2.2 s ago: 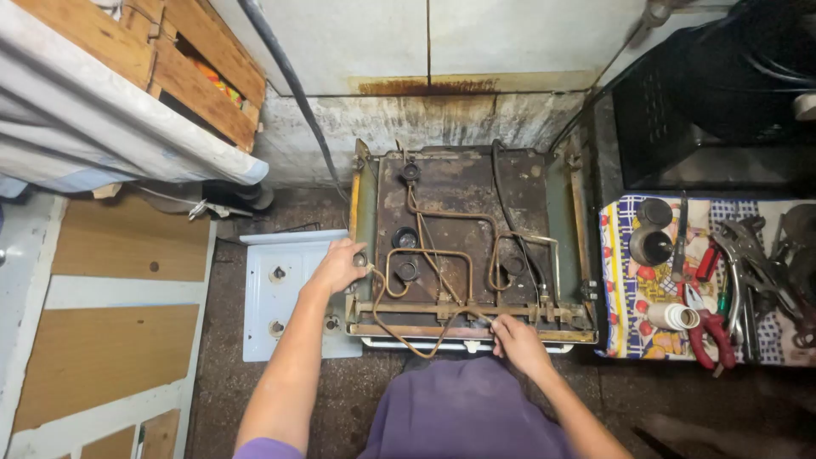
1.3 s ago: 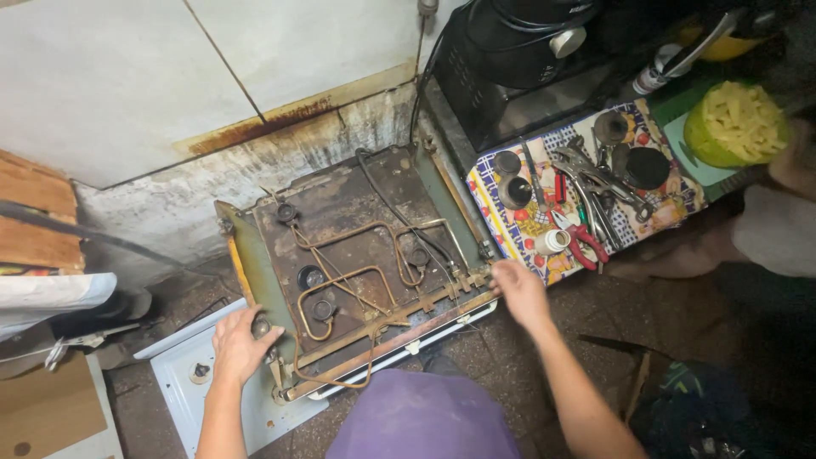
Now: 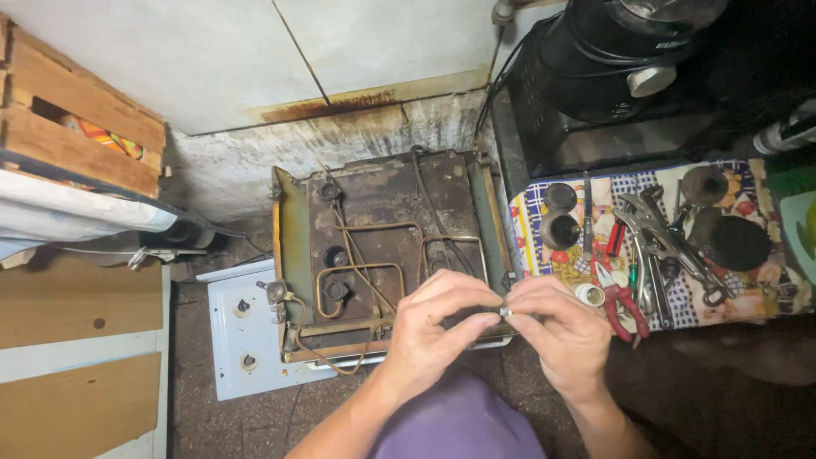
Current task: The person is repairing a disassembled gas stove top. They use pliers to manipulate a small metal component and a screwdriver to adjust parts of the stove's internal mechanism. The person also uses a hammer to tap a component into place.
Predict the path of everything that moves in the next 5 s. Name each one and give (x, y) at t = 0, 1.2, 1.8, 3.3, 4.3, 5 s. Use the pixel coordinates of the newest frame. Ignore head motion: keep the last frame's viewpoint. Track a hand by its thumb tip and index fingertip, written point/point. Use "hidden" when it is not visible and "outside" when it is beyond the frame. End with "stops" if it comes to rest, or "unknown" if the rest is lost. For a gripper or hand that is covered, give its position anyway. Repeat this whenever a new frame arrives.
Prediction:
red-handled pliers: (617, 298) (617, 298) (617, 298) (617, 298) (617, 305) (484, 413)
small metal gas nozzle: (504, 311) (399, 424) outside (401, 431) (423, 363) (389, 397)
left hand: (496, 316)/(498, 305) (390, 436)/(392, 420) outside (392, 448)/(400, 429) (421, 366)/(426, 359) (386, 399)/(389, 392)
right hand: (505, 314)/(509, 309) (408, 427)/(410, 417) outside/(373, 458) (406, 433)/(411, 426) (606, 323)/(635, 308) (458, 444)/(455, 443)

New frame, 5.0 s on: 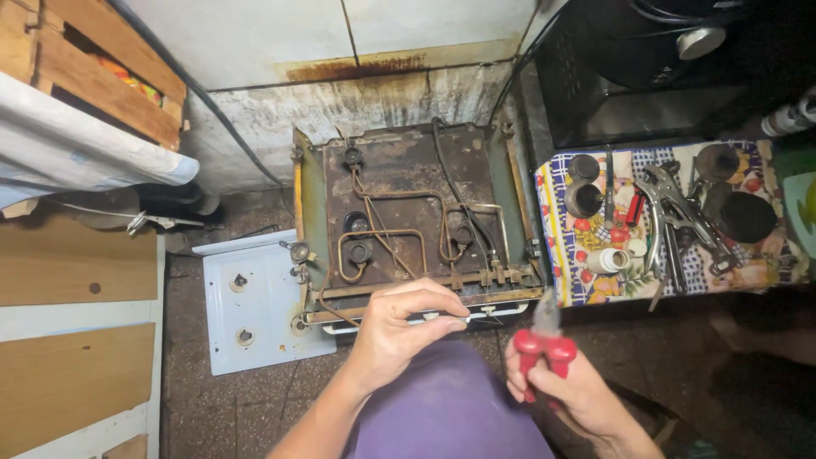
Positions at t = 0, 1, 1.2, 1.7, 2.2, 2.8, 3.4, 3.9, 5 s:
red-handled pliers: (544, 344) (393, 417) (394, 415) (416, 419) (411, 422) (407, 429) (419, 424) (422, 425) (408, 425)
small metal gas nozzle: (465, 320) (367, 379) (369, 374) (383, 378) (383, 383) (377, 392) (386, 390) (388, 394) (379, 391)
left hand: (463, 322)/(465, 315) (354, 388)/(356, 373) (359, 384)/(361, 370) (363, 382)/(373, 376) (363, 386)/(374, 381) (360, 404)/(364, 391) (364, 405)/(374, 391) (366, 410)/(378, 397) (367, 407)/(369, 389)
right hand: (525, 369)/(513, 374) (410, 439)/(410, 437) (406, 437)/(419, 442) (412, 453)/(409, 434) (406, 443)/(412, 435) (413, 433)/(412, 381) (417, 436)/(419, 381) (413, 431)/(418, 398) (403, 435)/(400, 395)

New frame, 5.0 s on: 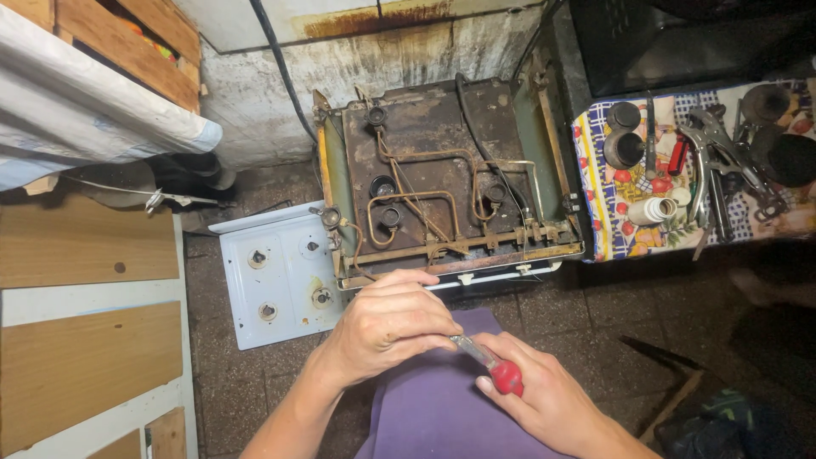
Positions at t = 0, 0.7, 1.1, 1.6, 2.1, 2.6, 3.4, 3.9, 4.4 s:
red-handled pliers: (495, 367) (497, 366) (495, 365) (490, 364) (494, 365) (497, 363) (494, 369) (503, 363) (522, 382)
small metal gas nozzle: (455, 338) (458, 333) (457, 329) (458, 328) (457, 323) (455, 324) (456, 331) (459, 329) (488, 355)
left hand: (458, 348)/(456, 331) (448, 328)/(459, 325) (450, 325)/(456, 325) (454, 323)/(459, 324) (451, 322)/(454, 318) (446, 323)/(449, 321) (455, 335)/(465, 329) (459, 333)/(466, 328) (505, 373)/(480, 343)
right hand: (477, 382)/(468, 344) (479, 389)/(465, 342) (473, 397)/(465, 339) (466, 385)/(461, 360) (478, 389)/(470, 336) (480, 388)/(469, 361) (476, 394)/(467, 383) (484, 379)/(479, 354) (500, 409)/(504, 392)

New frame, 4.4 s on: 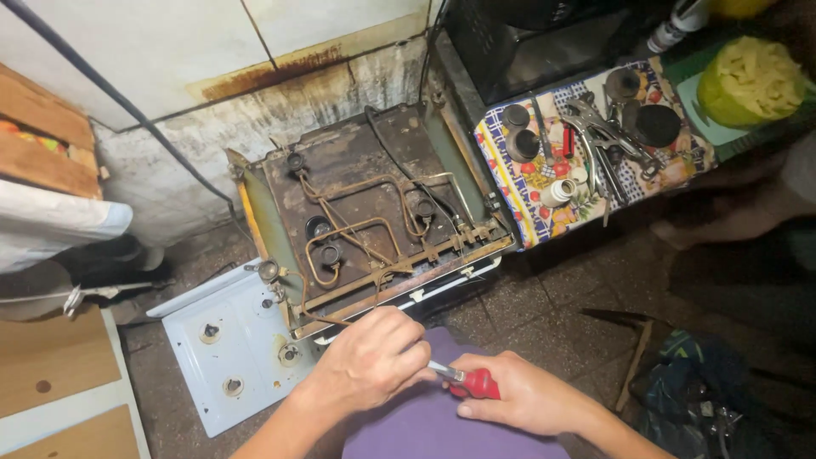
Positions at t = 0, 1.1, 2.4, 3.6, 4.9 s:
red-handled pliers: (469, 380) (637, 281) (621, 158) (629, 165) (445, 391)
gray groove-joint pliers: (624, 143) (624, 143) (600, 142) (558, 40) (373, 391)
small metal gas nozzle: (428, 363) (612, 255) hidden hidden (387, 368)
left hand: (438, 375)/(414, 354) (631, 240)/(600, 248) (580, 91)/(564, 92) (610, 35)/(622, 21) (345, 418)/(350, 369)
right hand: (454, 412)/(456, 395) (631, 301)/(630, 290) (610, 171)/(622, 149) (610, 179)/(613, 160) (438, 429)/(426, 388)

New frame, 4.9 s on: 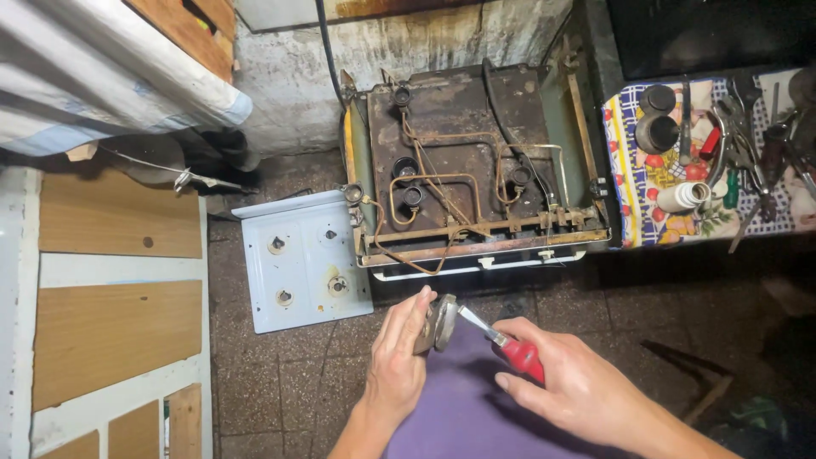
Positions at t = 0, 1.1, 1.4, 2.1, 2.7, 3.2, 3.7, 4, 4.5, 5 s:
red-handled pliers: (513, 349) (509, 376) (511, 376) (506, 345) (520, 361) (524, 360) (532, 357) (522, 353) (490, 361) (497, 374)
gray groove-joint pliers: (436, 326) (436, 331) (440, 335) (449, 333) (459, 338) (459, 346) (387, 309) (405, 314) (419, 321) (420, 328)
small metal gas nozzle: (458, 309) (452, 342) (450, 344) (449, 320) (462, 330) (467, 337) (491, 322) (483, 315) (442, 302) (459, 310)
left hand: (402, 342)/(424, 295) (423, 306)/(427, 292) (434, 323)/(426, 301) (447, 340)/(439, 319) (460, 348)/(456, 332) (465, 359)/(467, 356) (390, 308)/(414, 324) (419, 324)/(441, 346) (434, 333)/(434, 378) (436, 347)/(426, 345)
right hand: (496, 381)/(492, 340) (497, 407)/(490, 355) (500, 403)/(493, 356) (515, 356)/(499, 316) (508, 379)/(494, 360) (526, 372)/(511, 353) (516, 383)/(511, 376) (510, 380)/(503, 374) (484, 383)/(453, 373) (498, 395)/(461, 387)

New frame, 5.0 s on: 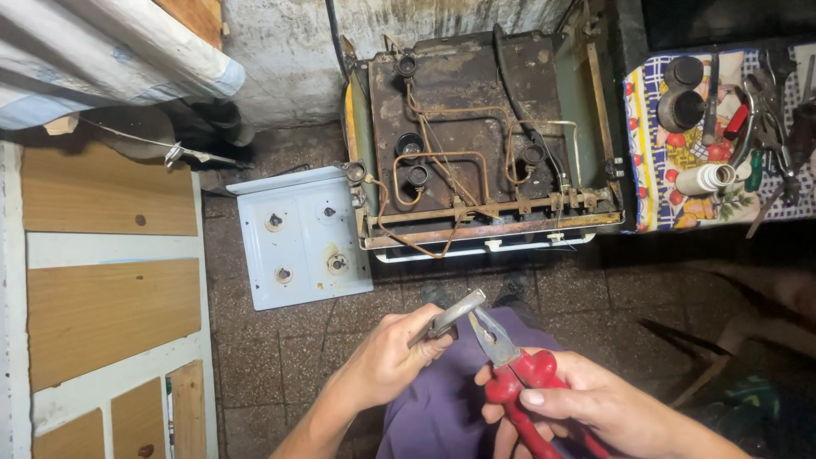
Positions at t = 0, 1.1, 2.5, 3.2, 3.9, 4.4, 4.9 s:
red-handled pliers: (518, 374) (527, 329) (544, 359) (517, 366) (592, 326) (553, 302) (614, 279)
gray groove-joint pliers: (437, 326) (455, 324) (434, 324) (442, 326) (396, 299) (431, 311) (448, 310)
small metal gas nozzle: (476, 303) (484, 301) (455, 277) (478, 300) hidden hidden hidden
left hand: (450, 341)/(439, 337) (455, 335)/(448, 327) (445, 330)/(466, 356) (456, 334)/(446, 359) (409, 301)/(421, 329) (439, 313)/(453, 342) (464, 309)/(470, 344)
right hand: (521, 398)/(477, 385) (530, 338)/(522, 311) (535, 388)/(509, 364) (519, 386)/(482, 376) (598, 344)/(579, 302) (545, 317)/(537, 307) (610, 283)/(595, 263)

